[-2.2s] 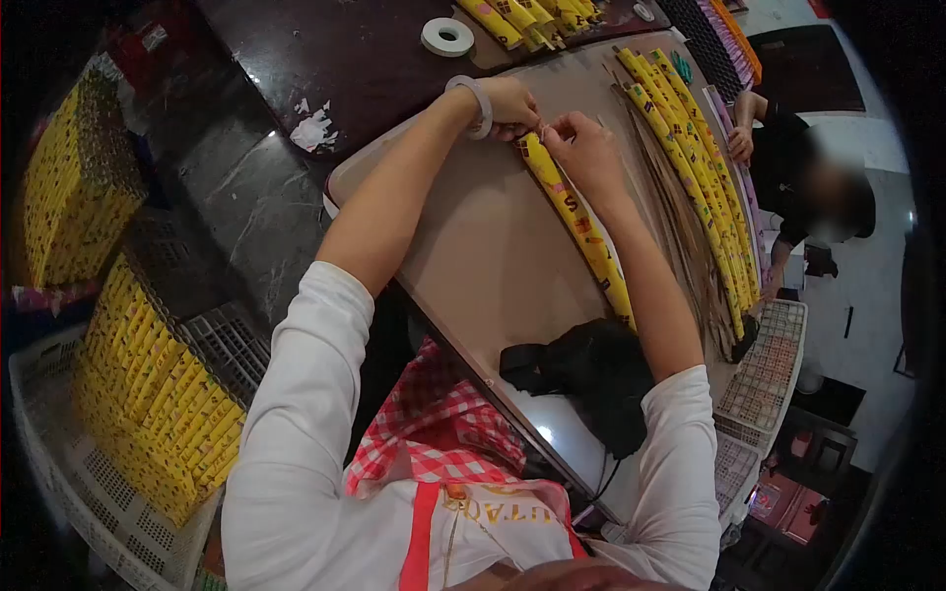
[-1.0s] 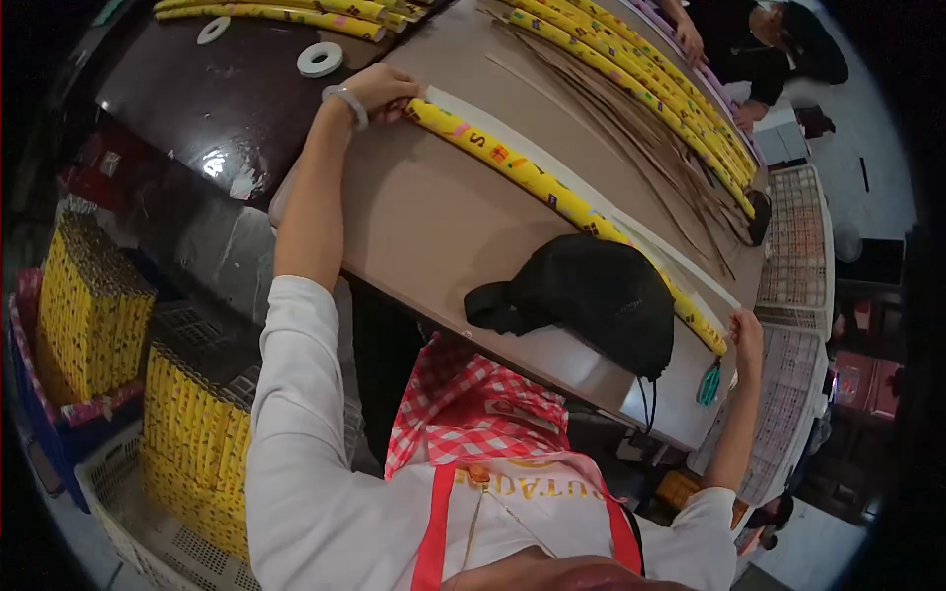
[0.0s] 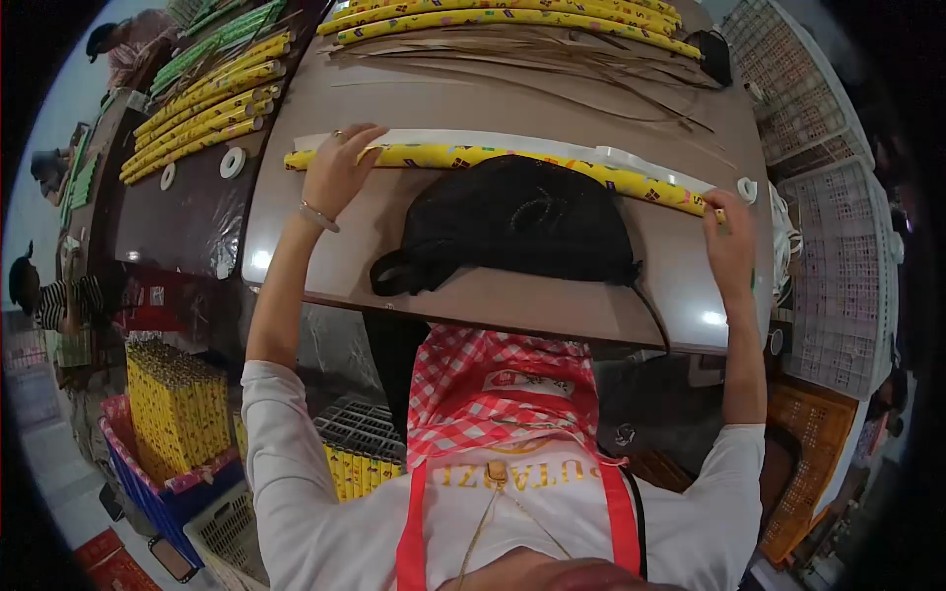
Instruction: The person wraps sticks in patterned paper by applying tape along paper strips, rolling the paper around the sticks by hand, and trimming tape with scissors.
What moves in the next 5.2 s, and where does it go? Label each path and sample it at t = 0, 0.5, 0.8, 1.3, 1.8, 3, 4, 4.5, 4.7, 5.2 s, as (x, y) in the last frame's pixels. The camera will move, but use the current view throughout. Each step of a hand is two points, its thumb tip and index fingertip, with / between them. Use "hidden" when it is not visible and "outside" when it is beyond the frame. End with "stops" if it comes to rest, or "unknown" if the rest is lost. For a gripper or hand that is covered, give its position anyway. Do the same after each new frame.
teal-handled scissors: (738, 256) (738, 252) (737, 264) (714, 306) (599, 204) (554, 175) (543, 169) (542, 169) (546, 167) (550, 165)
left hand: (373, 149)/(382, 130) (407, 148)/(417, 132) (500, 127)/(507, 116) (511, 142)/(514, 135) (510, 139)/(508, 136) (506, 141)/(513, 143) (506, 141)/(498, 138) (507, 139)/(503, 141) (508, 141)/(504, 142) (509, 141)/(514, 139)
right hand: (713, 206)/(712, 197) (736, 260)/(745, 250) (736, 280)/(753, 264) (730, 308)/(702, 282) (593, 229)/(605, 187) (555, 180)/(578, 169) (533, 174)/(567, 169) (534, 175)/(565, 168) (534, 177)/(572, 171) (538, 177)/(572, 171)

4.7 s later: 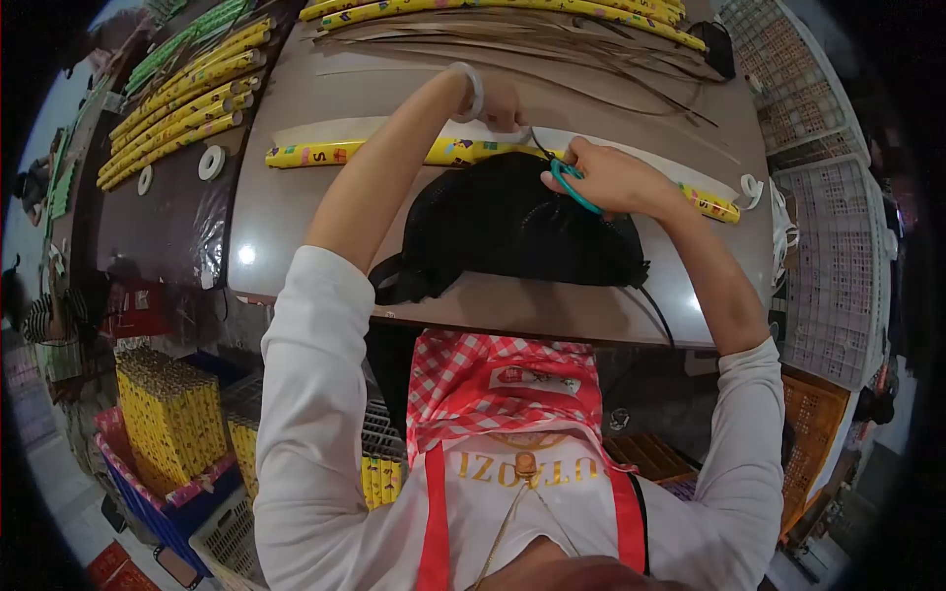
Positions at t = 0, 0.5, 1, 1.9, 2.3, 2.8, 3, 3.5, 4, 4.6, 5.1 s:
yellow patterned paper roll: (507, 149) (508, 148) (507, 145) (525, 152) (531, 155) (532, 155) (532, 153) (547, 154) (521, 153) (499, 153) (485, 149)
teal-handled scissors: (557, 167) (557, 164) (557, 170) (704, 259) (707, 267) stops
white tape backing strip: (668, 167) (668, 167) (668, 167) (668, 167) (685, 171) (701, 176) (712, 183) (701, 136) stops
left hand: (512, 135)/(507, 136) (512, 134)/(516, 132) (510, 133)/(516, 135) (510, 128)/(507, 121) (509, 125)/(505, 119) (503, 122)/(503, 121) (507, 122)/(503, 121) (489, 107)/(482, 100) (381, 162)/(385, 133) (387, 169)/(387, 148) (387, 169)/(386, 133)
right hand: (546, 179)/(582, 169) (551, 178)/(582, 170) (557, 184)/(577, 171) (710, 258)/(707, 232) (629, 146)/(628, 134) (731, 184)/(731, 179) (759, 199)/(757, 193) (729, 197)/(727, 183) (662, 199)/(661, 172) (666, 203)/(671, 179) (667, 197)/(671, 168)

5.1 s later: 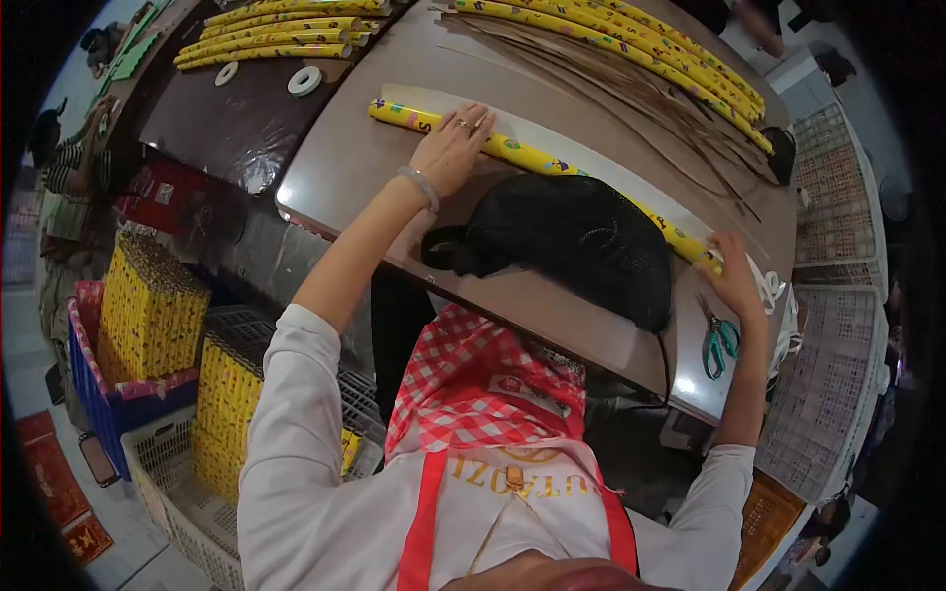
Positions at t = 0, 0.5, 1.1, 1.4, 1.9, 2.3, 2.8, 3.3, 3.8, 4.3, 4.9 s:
long brown paper strip: hidden hidden (581, 78) (619, 37) (537, 488) (613, 295) (591, 319) (566, 144) (543, 140) stops
left hand: (478, 150)/(491, 119) (390, 181)/(376, 152) (380, 176)/(375, 160) (380, 178)/(376, 161) (495, 407)/(531, 332) (431, 285)/(431, 280) (380, 229)/(384, 230) (376, 87)/(377, 85) (383, 90)/(379, 92) stops
right hand: (704, 264)/(714, 241) (635, 142)/(637, 138) (569, 101)/(577, 102) (618, 42)/(623, 42) (606, 485)/(571, 468) (640, 308)/(635, 292) (662, 332)/(656, 339) (623, 166)/(621, 175) (599, 151)/(598, 161) stops

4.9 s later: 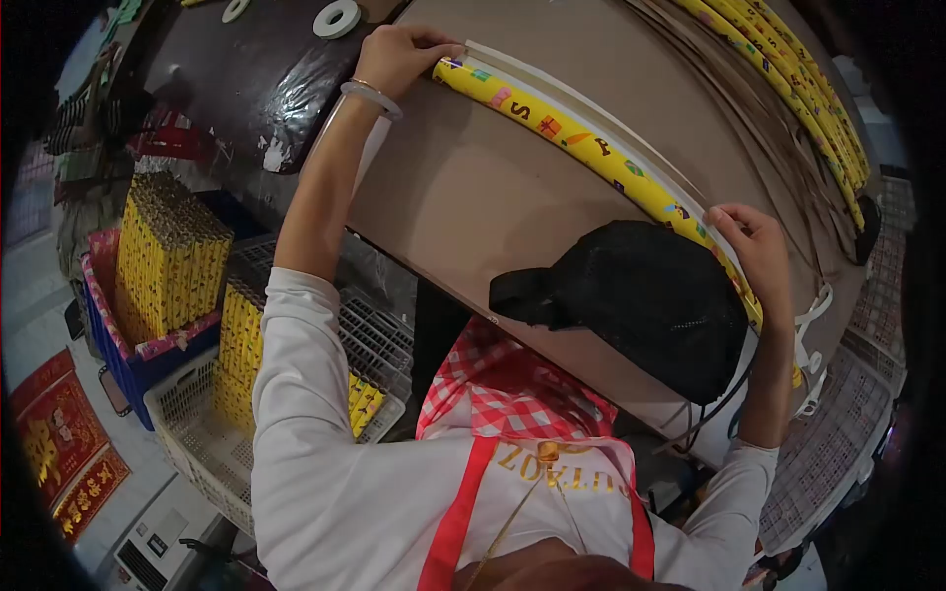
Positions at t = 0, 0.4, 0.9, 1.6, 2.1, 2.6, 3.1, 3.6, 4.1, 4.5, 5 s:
long brown paper strip: (664, 179) (665, 178) (689, 199) (692, 201) (691, 201) (694, 203) (691, 198) (685, 194) (683, 191) (686, 193) (693, 197)
right hand: (716, 213)/(713, 219) (716, 217)/(715, 219) (740, 249)/(741, 257) (740, 250)/(744, 262) (738, 249)/(744, 262) (741, 252)/(749, 260) (744, 250)/(756, 251) (644, 151)/(656, 142) (634, 139)/(640, 133) (636, 141)/(637, 137) (686, 189)/(687, 181)

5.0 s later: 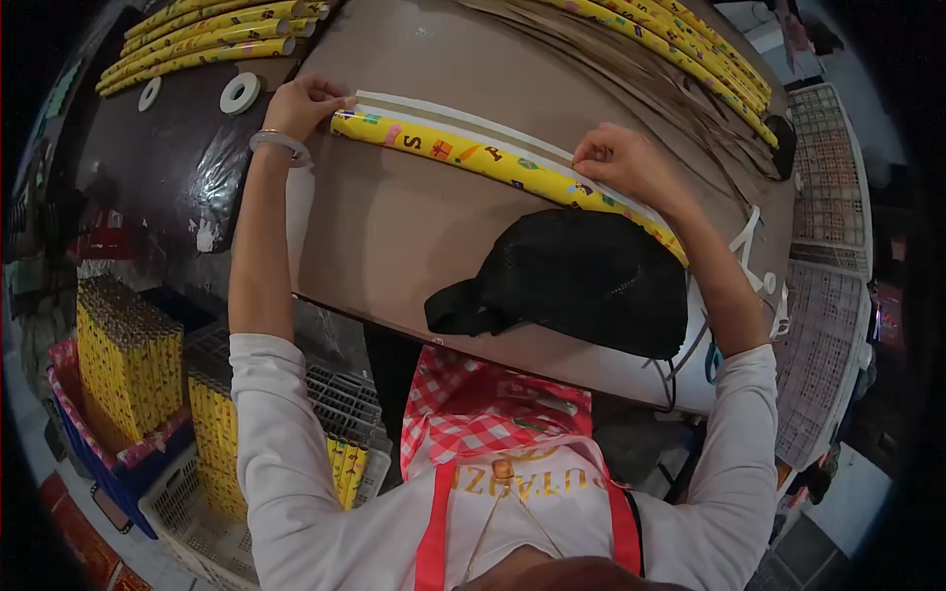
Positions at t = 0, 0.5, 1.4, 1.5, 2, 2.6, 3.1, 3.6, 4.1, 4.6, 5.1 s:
long brown paper strip: (591, 173) (595, 178) (612, 179) (616, 182) (639, 198) (625, 190) (620, 186) (622, 187) (618, 186) stops
left hand: (348, 101)/(337, 94) (342, 99)/(333, 91) (568, 262)/(581, 254) (611, 246)/(623, 238) (635, 195)/(632, 178) (632, 195)/(629, 177) stops
right hand: (583, 168)/(583, 161) (687, 225)/(690, 220) (723, 355)/(722, 350) (722, 356)/(722, 351) (724, 361)/(726, 359) (716, 232)/(705, 232) (726, 260)/(725, 258) (722, 258)/(720, 258) (716, 254)/(717, 255) (718, 255)/(718, 256) (737, 254)/(735, 250)

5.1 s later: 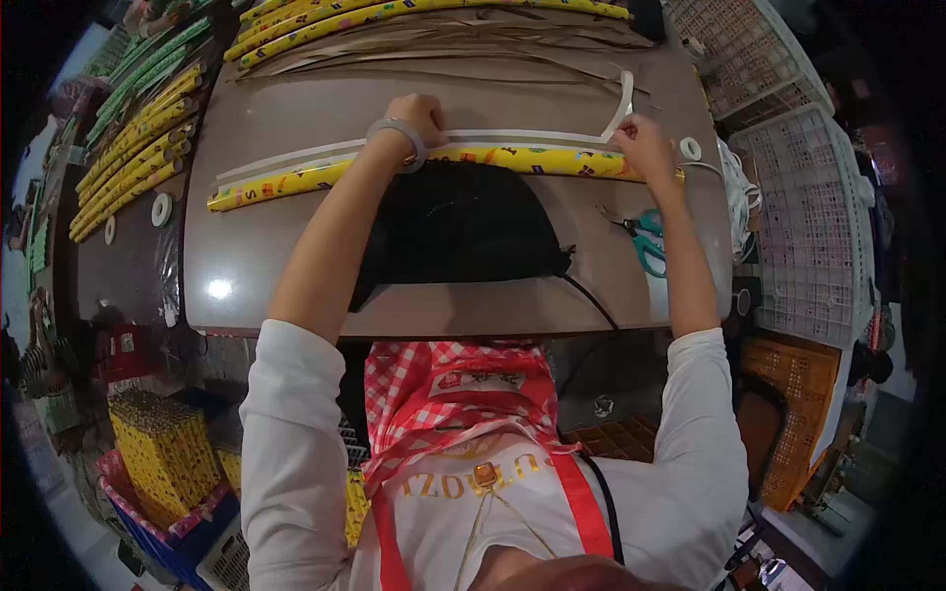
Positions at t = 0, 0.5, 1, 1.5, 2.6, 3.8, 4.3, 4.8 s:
teal-handled scissors: (640, 233) (640, 233) (640, 233) (640, 233) (640, 233) (647, 231) (707, 245) (711, 250)
white tape backing strip: (624, 100) (702, 142) (765, 190) (769, 190) hidden hidden hidden hidden
right hand: (617, 133)/(618, 131) (718, 157)/(718, 164) (793, 201)/(795, 207) (734, 161)/(731, 156) (545, 149)/(535, 142) (655, 248)/(662, 221) (703, 263)/(718, 253) (617, 172)/(621, 149)

